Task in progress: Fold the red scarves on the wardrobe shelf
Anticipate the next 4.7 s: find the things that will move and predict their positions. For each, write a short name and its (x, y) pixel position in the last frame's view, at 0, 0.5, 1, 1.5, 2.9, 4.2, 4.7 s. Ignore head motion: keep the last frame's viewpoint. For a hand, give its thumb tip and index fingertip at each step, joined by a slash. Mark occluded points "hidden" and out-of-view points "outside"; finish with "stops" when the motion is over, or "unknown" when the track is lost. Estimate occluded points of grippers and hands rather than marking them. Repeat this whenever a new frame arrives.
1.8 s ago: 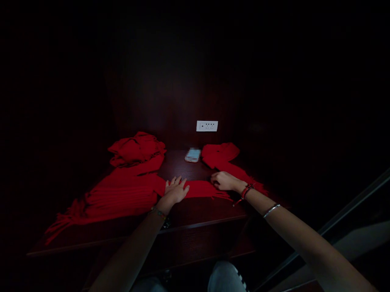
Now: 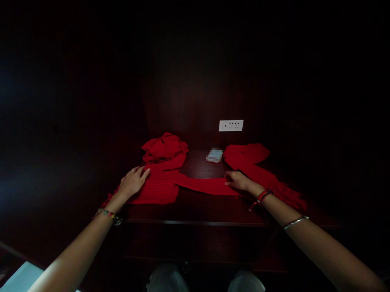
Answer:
red fringed scarf: (174, 185) (170, 189) (168, 189) (167, 189) (177, 181) (186, 176) (178, 182)
left hand: (149, 171)/(145, 167) (146, 175)/(140, 174) (148, 175)/(144, 168) (148, 173)/(144, 163) (135, 174)/(134, 172) (163, 170)/(160, 164) (131, 164)/(126, 157)
right hand: (227, 183)/(225, 179) (176, 189)/(170, 174) (177, 198)/(169, 182) (179, 199)/(171, 182) (206, 180)/(203, 176) (223, 172)/(216, 165) (228, 173)/(223, 166)

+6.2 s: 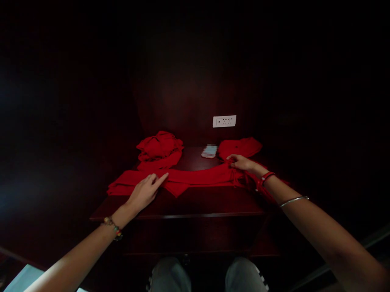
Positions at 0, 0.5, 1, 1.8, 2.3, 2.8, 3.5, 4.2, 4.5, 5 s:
red fringed scarf: (178, 179) (179, 178) (173, 179) (170, 173) (170, 176) stops
left hand: (157, 187)/(169, 175) (166, 187)/(171, 187) (163, 183)/(169, 184) (190, 175)/(192, 177) (215, 177)/(216, 171) (216, 180)/(219, 173) (214, 182)/(219, 176) unknown
right hand: (232, 165)/(227, 160) (240, 167)/(233, 163) (228, 178)/(221, 177) (228, 168)/(224, 166) (227, 161)/(223, 160) (229, 167)/(223, 166) (254, 180)/(248, 183) (257, 183)/(253, 186) (236, 184)/(232, 185) (246, 172)/(241, 173)

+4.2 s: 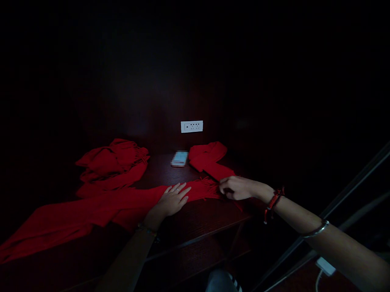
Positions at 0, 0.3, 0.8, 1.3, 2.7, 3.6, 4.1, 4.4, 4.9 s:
right hand: (228, 194)/(225, 197) (209, 198)/(205, 200) (217, 183)/(213, 185) (219, 181)/(217, 183) (212, 189)/(208, 192) (220, 192)/(213, 191) (232, 194)/(229, 199) (214, 200)/(212, 203) (208, 192)/(201, 188)

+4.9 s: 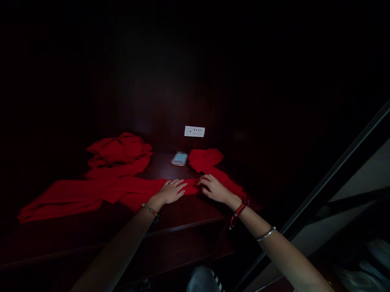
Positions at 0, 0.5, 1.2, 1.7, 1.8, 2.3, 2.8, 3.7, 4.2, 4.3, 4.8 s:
left hand: (185, 191)/(187, 184) (188, 197)/(188, 184) (181, 187)/(180, 179) (180, 178)/(180, 181) (180, 177)/(180, 179) (181, 188)/(180, 184) (176, 185)/(181, 181) (160, 190)/(176, 187) (158, 190)/(175, 191) (159, 192)/(175, 192) (154, 196)/(172, 193)
right hand: (203, 188)/(198, 185) (206, 190)/(204, 181) (193, 185)/(190, 181) (193, 179)/(194, 181) (193, 177)/(194, 180) (195, 183)/(193, 184) (194, 181)/(192, 180) (200, 193)/(193, 188) (204, 192)/(195, 189) (204, 193)/(195, 191) (205, 196)/(195, 193)

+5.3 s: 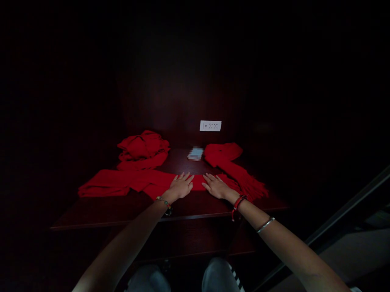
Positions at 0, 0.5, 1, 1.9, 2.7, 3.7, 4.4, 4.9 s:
left hand: (193, 184)/(194, 176) (191, 183)/(190, 175) (190, 179)/(187, 176) (189, 179)/(194, 175) (187, 184)/(194, 184) (190, 181)/(194, 180) (189, 172)/(187, 178) (194, 180)/(194, 176)
right hand: (202, 184)/(203, 176) (200, 181)/(200, 175) (208, 180)/(206, 176) (211, 182)/(207, 181) (211, 189)/(206, 187) (209, 182)/(204, 169) (214, 174)/(216, 175) (212, 178)/(211, 178)

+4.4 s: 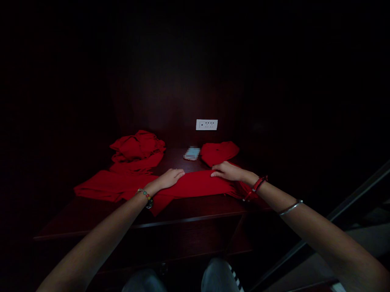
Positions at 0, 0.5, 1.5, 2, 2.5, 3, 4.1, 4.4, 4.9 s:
red fringed scarf: (151, 182) (152, 183) (179, 179) (185, 183) (182, 183) (180, 182) (179, 183) stops
left hand: (185, 173)/(183, 180) (191, 181)/(190, 177) (203, 175)/(204, 167) (164, 184)/(156, 168) (124, 187)/(108, 173) (102, 173)/(98, 173) (120, 181)/(116, 166) (158, 195)/(157, 190) (118, 186)/(124, 187)
right hand: (210, 175)/(213, 176) (209, 179)/(208, 179) (230, 168)/(230, 166) (202, 181)/(198, 176) (204, 181)/(200, 177) stops

